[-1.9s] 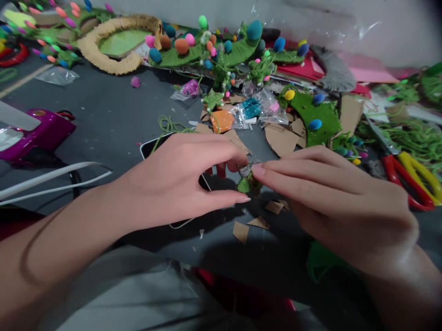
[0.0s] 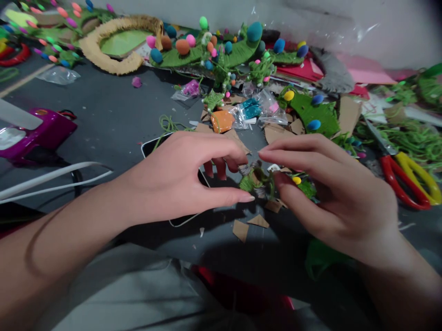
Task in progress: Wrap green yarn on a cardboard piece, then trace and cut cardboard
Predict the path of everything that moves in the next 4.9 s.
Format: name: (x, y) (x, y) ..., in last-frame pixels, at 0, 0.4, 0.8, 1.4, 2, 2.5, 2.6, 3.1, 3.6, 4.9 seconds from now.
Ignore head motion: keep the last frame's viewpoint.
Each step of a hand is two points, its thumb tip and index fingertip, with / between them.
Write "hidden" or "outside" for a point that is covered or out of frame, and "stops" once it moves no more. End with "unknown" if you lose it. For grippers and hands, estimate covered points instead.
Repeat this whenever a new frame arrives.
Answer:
small cardboard piece wrapped in green yarn: (253, 178) (247, 167) (248, 166) (247, 167) (246, 166) (250, 166) (250, 166) (247, 174) (246, 177) (245, 178)
left hand: (250, 197)/(241, 174) (242, 183)/(238, 156) (244, 186)/(238, 159) (245, 188)/(237, 159) (243, 187)/(239, 157) (252, 185)/(240, 158) (250, 183)/(240, 159) (245, 172)/(242, 163) (249, 173)/(247, 169) (243, 178)/(248, 172)
right hand: (284, 178)/(258, 164) (285, 178)/(267, 151) (276, 168)/(272, 166) (276, 163)/(267, 165) (265, 173)/(262, 149) (258, 177)/(262, 159) (255, 181)/(261, 162) (257, 184)/(257, 169) (253, 182)/(253, 166) (248, 189)/(250, 169)

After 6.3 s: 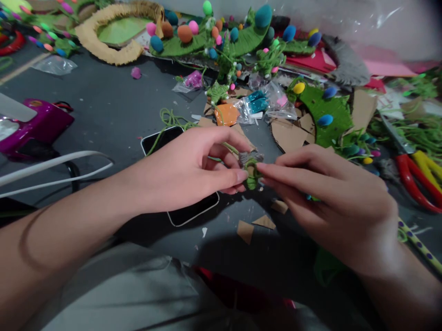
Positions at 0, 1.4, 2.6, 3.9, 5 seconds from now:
small cardboard piece wrapped in green yarn: (251, 170) (255, 178) (253, 176) (251, 172) (251, 170)
left hand: (252, 176)/(251, 158) (262, 187)/(259, 167) (247, 178)/(256, 166) (243, 176)/(249, 161) (256, 165)/(254, 160)
right hand: (277, 176)/(257, 177) (278, 179)/(261, 187) (278, 196)/(260, 192) (269, 187)/(275, 166) (272, 184)/(269, 191)

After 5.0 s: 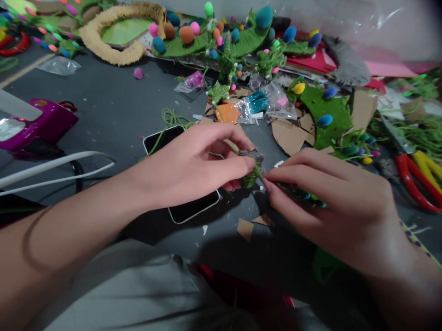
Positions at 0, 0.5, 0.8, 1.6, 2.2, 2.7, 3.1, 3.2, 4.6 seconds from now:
left hand: (256, 164)/(253, 159) (253, 163)/(249, 161) (250, 164)/(247, 161) (248, 175)/(254, 163) (250, 182)/(258, 166) (246, 178)/(254, 166) (246, 177)/(252, 164) (246, 178)/(252, 163) (252, 166)/(254, 159)
right hand: (272, 183)/(269, 190) (268, 185)/(261, 186) (272, 183)/(266, 186) (269, 182)/(266, 192) (270, 180)/(262, 188) (271, 180)/(260, 179) (273, 181)/(268, 184) (271, 182)/(265, 184) (402, 171)/(423, 176)

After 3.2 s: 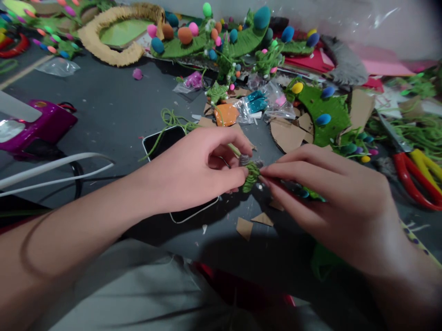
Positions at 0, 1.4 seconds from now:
left hand: (244, 177)/(250, 162) (251, 165)/(252, 158)
right hand: (270, 181)/(263, 183) (399, 169)/(420, 174)

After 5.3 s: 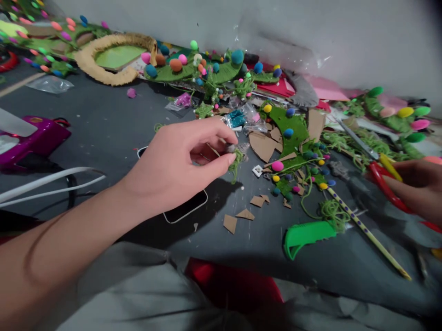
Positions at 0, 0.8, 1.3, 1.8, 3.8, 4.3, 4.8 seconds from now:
small cardboard piece wrapped in green yarn: (235, 161) (236, 159) (234, 152) (236, 155) (231, 165) stops
red and yellow handled scissors: hidden (353, 156) (353, 156) (361, 155) hidden (339, 152) (339, 152)
left hand: (232, 161)/(237, 153) (232, 157)/(233, 148) (232, 151)/(232, 143) (231, 152)/(232, 145) (232, 162)/(231, 157) stops

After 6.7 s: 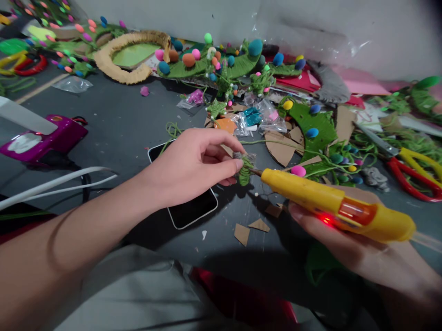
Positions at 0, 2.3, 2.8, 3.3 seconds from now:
right hand: (291, 209)/(302, 228) (285, 201)/(283, 146) (320, 157)/(309, 148) (263, 184)/(267, 162)

